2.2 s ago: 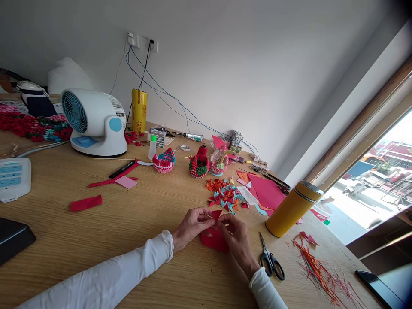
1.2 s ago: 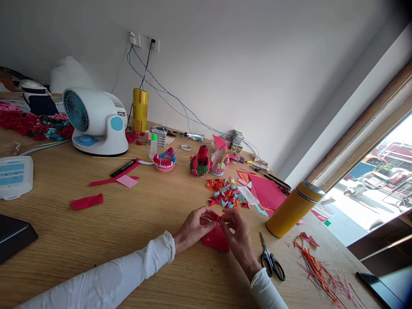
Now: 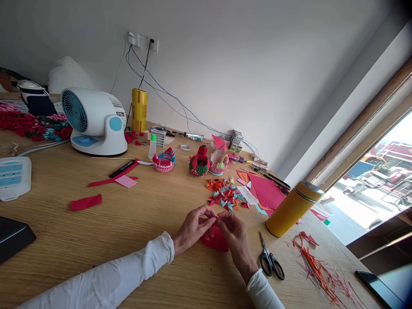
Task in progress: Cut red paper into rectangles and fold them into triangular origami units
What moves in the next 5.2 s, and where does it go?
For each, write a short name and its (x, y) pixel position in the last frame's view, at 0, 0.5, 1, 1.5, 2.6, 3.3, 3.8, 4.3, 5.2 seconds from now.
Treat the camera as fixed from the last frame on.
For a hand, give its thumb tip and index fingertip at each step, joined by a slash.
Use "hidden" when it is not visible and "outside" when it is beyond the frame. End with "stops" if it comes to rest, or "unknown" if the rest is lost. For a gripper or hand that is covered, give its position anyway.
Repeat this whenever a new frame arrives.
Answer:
left hand: (218, 218)/(215, 219) (218, 218)/(215, 219) (219, 222)/(216, 222) (221, 223)/(214, 214) (219, 219)/(217, 222) (219, 218)/(216, 222) (221, 224)/(217, 228) (216, 224)/(216, 226) (220, 221)/(216, 220)
right hand: (216, 220)/(217, 219) (216, 220)/(216, 220) (218, 219)/(217, 221) (221, 217)/(221, 216) (217, 220)/(216, 221) (219, 217)/(214, 220) (217, 219)/(214, 223) (215, 222)/(210, 225) (217, 217)/(218, 215)

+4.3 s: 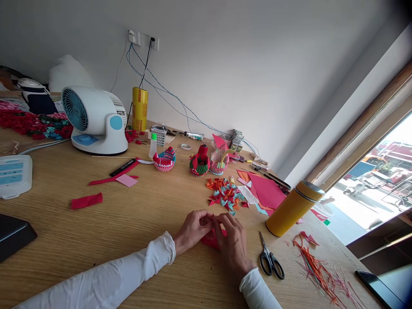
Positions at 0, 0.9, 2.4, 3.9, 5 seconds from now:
left hand: (216, 223)/(217, 225) (220, 220)/(217, 219) (219, 219)/(217, 220) (215, 219)/(217, 216) (214, 221)/(218, 220)
right hand: (215, 221)/(210, 224) (217, 217)/(218, 214) (218, 216)/(216, 218) (216, 217)/(211, 219) (216, 216)/(215, 220)

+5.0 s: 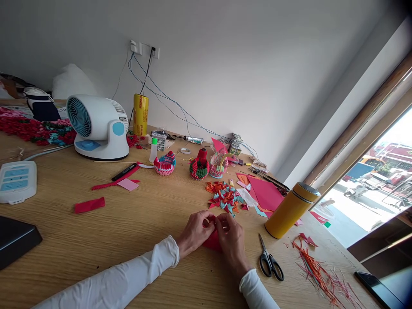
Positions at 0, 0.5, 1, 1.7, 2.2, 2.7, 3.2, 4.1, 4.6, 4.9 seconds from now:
right hand: (216, 219)/(215, 223) (216, 220)/(214, 221) (217, 221)/(215, 216) (221, 224)/(217, 216) (221, 228)/(218, 224) (219, 228)/(217, 225) (219, 221)/(217, 218) stops

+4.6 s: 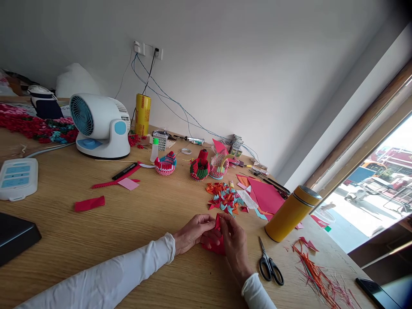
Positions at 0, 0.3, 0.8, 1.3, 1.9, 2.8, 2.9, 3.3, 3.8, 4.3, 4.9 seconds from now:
left hand: (221, 222)/(217, 228) (221, 226)/(219, 229) (221, 228)/(221, 232) (221, 228)/(222, 234) (221, 227)/(220, 230) (219, 221)/(218, 227) (220, 223)/(217, 226) (218, 224)/(216, 231) (217, 227)/(215, 230) (212, 226)/(209, 227) (210, 224)/(209, 226)
right hand: (221, 221)/(216, 217) (219, 222)/(215, 223) (220, 221)/(218, 228) (220, 222)/(217, 228) (219, 223)/(216, 226) (221, 221)/(219, 228) (220, 221)/(218, 228) (219, 224)/(215, 228) (218, 223)/(216, 229) (216, 226)/(213, 230) (215, 227)/(214, 234)

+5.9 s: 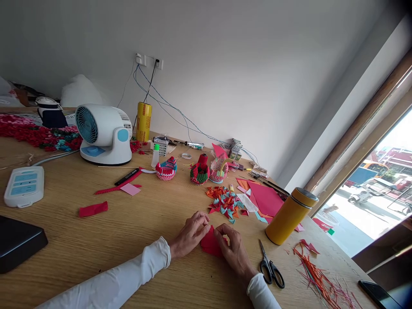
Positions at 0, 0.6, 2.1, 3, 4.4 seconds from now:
stack of red paper rectangles: (212, 243) (213, 243) (207, 236) (205, 237) (205, 239)
left hand: (209, 225)/(209, 230) (198, 230)/(209, 227) (209, 247)/(212, 222) (199, 207)/(204, 202) (218, 229)/(212, 233)
right hand: (216, 231)/(216, 241) (212, 242)/(213, 227) (211, 246)/(209, 227) (213, 243)/(209, 227) (223, 215)/(221, 212)

